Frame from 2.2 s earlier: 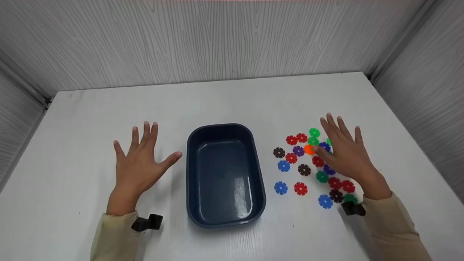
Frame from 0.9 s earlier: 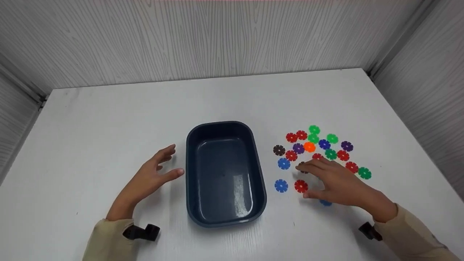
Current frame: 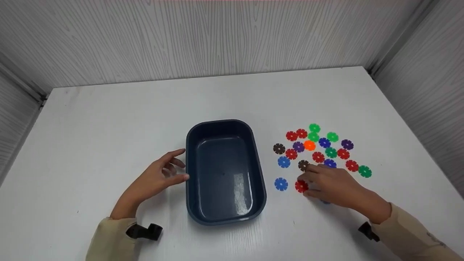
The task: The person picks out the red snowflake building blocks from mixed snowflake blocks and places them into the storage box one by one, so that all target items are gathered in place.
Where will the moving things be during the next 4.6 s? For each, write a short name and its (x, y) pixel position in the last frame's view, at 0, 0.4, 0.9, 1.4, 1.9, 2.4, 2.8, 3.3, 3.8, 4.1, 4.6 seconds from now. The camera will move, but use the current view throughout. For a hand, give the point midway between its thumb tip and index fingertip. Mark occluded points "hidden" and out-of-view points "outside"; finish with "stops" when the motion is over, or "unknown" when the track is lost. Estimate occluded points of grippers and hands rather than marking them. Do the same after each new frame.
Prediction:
red snowflake block: (301, 186) (301, 187) (292, 173) (267, 168) (245, 179) (241, 181) stops
right hand: (299, 186) (300, 187) (290, 174) (264, 167) (247, 166) (275, 142) (289, 145) (291, 150) (290, 151) (290, 151) (288, 155)

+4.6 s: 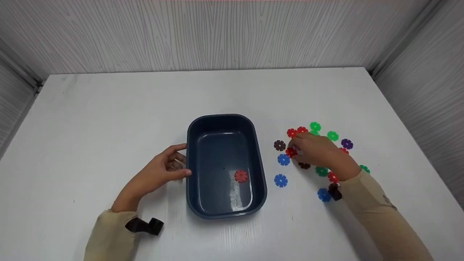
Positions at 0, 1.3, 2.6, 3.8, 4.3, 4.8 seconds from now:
red snowflake block: (291, 152) (294, 154) (252, 152) (225, 161) stops
right hand: (288, 152) (291, 155) (251, 150) (248, 136) (286, 123) (291, 129)

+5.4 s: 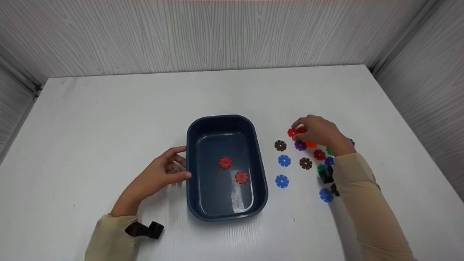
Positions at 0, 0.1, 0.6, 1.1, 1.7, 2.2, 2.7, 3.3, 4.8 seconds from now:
red snowflake block: (292, 133) (292, 132) (292, 133) (283, 130) (264, 137) (243, 158) (225, 180) (216, 193) (216, 193)
right hand: (290, 131) (289, 131) (290, 133) (280, 129) (261, 136) (240, 157) (224, 175) (245, 148) (299, 127)

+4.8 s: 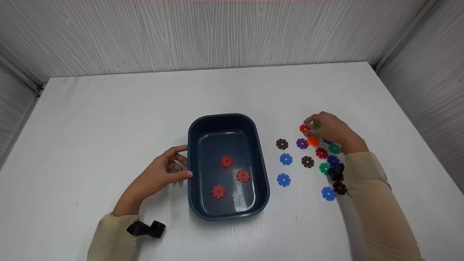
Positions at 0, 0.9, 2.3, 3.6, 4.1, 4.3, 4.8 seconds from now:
red snowflake block: (304, 128) (306, 125) (252, 140) (234, 153) stops
right hand: (301, 125) (302, 125) (248, 139) (309, 135) (319, 149) stops

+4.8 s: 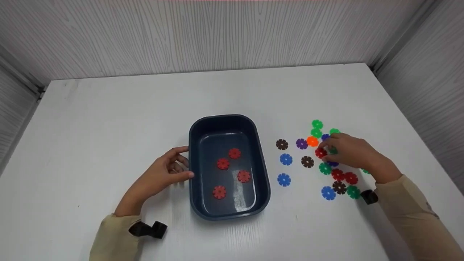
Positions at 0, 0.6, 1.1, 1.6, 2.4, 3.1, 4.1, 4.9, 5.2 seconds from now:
red snowflake block: (320, 153) (321, 151) (303, 149) (270, 169) (245, 187) (242, 195) stops
right hand: (319, 152) (319, 150) (301, 149) (268, 167) (244, 183) (282, 148) (349, 135) (341, 147) (341, 147)

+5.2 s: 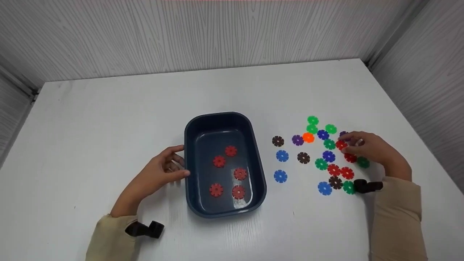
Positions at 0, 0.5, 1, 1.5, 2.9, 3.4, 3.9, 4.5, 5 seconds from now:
red snowflake block: (341, 145) (341, 145) (339, 142) (340, 143) (338, 141) (337, 142) (336, 140) (329, 131) (299, 129)
right hand: (336, 143) (337, 142) (335, 142) (337, 140) (335, 141) (334, 139) (334, 137) (327, 127) (298, 124)

